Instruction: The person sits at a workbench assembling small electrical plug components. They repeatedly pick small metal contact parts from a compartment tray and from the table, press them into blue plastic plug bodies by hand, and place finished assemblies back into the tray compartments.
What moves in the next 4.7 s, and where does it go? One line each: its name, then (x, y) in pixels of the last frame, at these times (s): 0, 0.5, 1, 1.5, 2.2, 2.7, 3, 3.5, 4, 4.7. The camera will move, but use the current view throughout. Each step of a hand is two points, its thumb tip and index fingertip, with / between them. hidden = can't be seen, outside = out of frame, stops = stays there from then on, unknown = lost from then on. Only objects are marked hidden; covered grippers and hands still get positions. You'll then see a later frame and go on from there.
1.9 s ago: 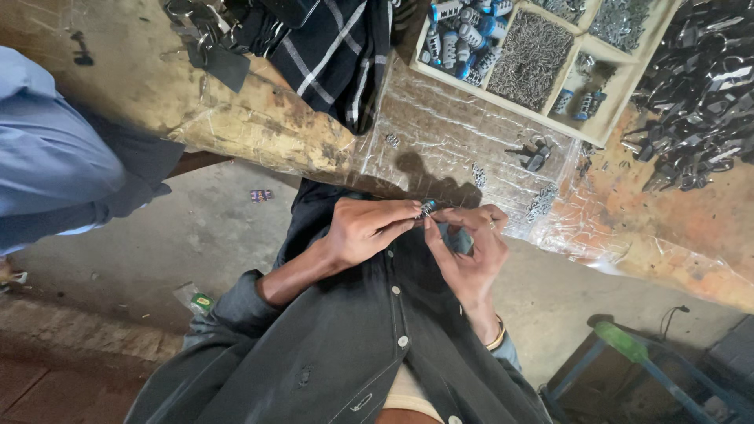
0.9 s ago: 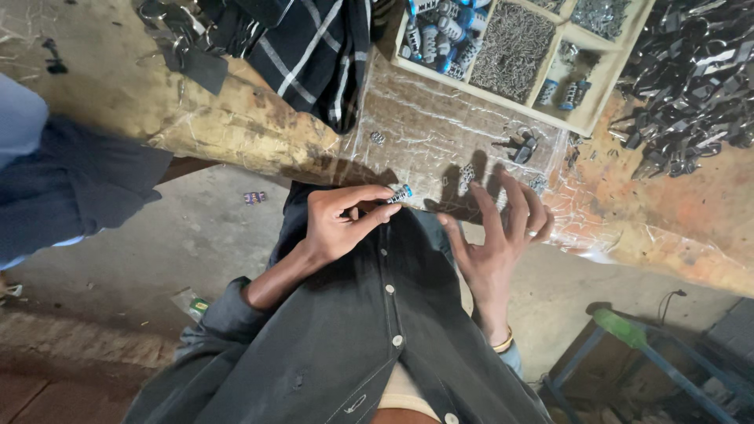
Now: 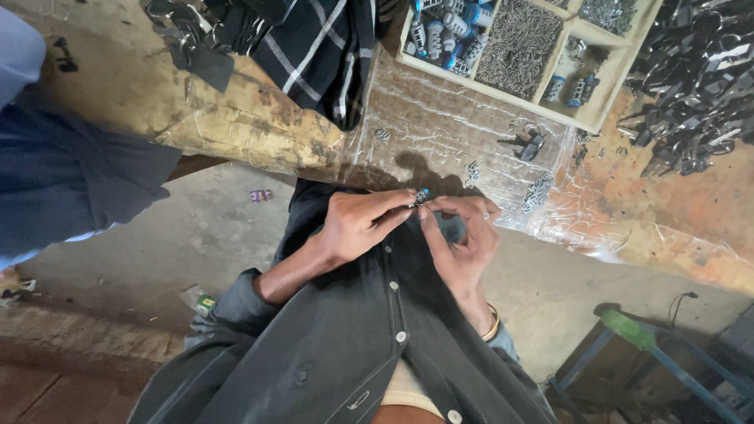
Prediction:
blue-capped metal cylinder: (419, 198) (426, 200) (430, 200) (424, 193) (420, 196) (434, 221) (430, 207) (433, 203) (459, 306) hidden
bunch of black-headed keys: (529, 145) (529, 145) (529, 145) (529, 145) (529, 145) (529, 145) (536, 192) (472, 207) (476, 273) hidden
left hand: (408, 213)/(408, 197) (413, 214)/(416, 201) (420, 213)/(417, 196) (415, 208)/(412, 193) (407, 211)/(408, 198) (427, 230)/(437, 213) (427, 215)/(431, 196) (426, 207)/(432, 191) (430, 227)/(429, 207) (433, 240)/(434, 221)
right hand: (424, 213)/(440, 205) (441, 220)/(447, 211) (487, 223)/(521, 203) (471, 220)/(477, 211) (420, 210)/(437, 197) (487, 184)/(501, 165) (534, 199)/(559, 191) (467, 216)/(479, 196) (494, 254)/(490, 244) (669, 136)/(681, 118)

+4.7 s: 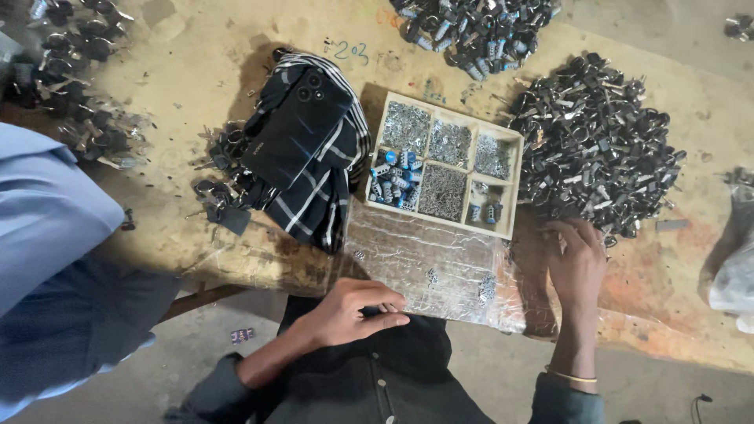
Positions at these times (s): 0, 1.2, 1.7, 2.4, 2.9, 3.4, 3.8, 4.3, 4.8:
blue-capped metal cylinder: (476, 212) hidden (436, 200) (439, 190) (435, 186) (432, 192) (429, 193) (435, 187) (435, 187)
bunch of black-headed keys: hidden hidden (484, 255) (465, 248) stops
left hand: (402, 321)/(401, 307) (492, 217)/(489, 201) (445, 210)/(446, 193) (432, 196)/(436, 180) (429, 190)/(428, 174) stops
right hand: (548, 235)/(550, 224) (561, 211)/(566, 208) (488, 262)/(499, 253) (448, 204)/(453, 195) (452, 178)/(450, 176) (444, 181)/(440, 179) (441, 183)/(439, 176) (437, 192)/(444, 184) (447, 178)/(452, 176)

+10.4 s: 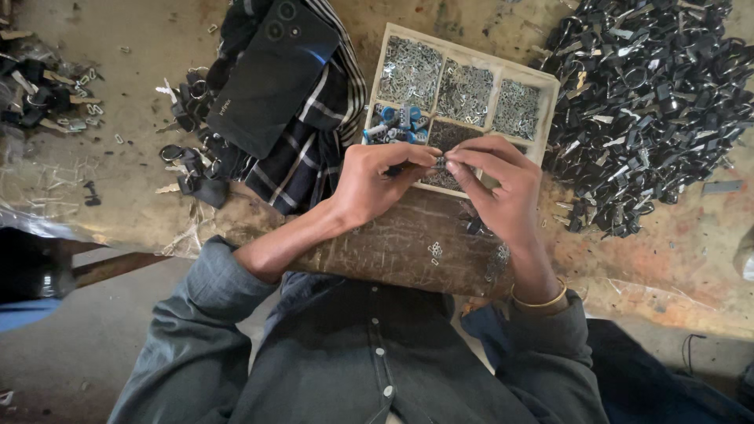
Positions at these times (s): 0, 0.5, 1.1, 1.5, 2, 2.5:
right hand: (450, 164)/(452, 153) (450, 167)/(453, 157) (453, 170)/(452, 157) (451, 172)/(453, 163) (456, 167)/(457, 159) (498, 192)/(500, 176)

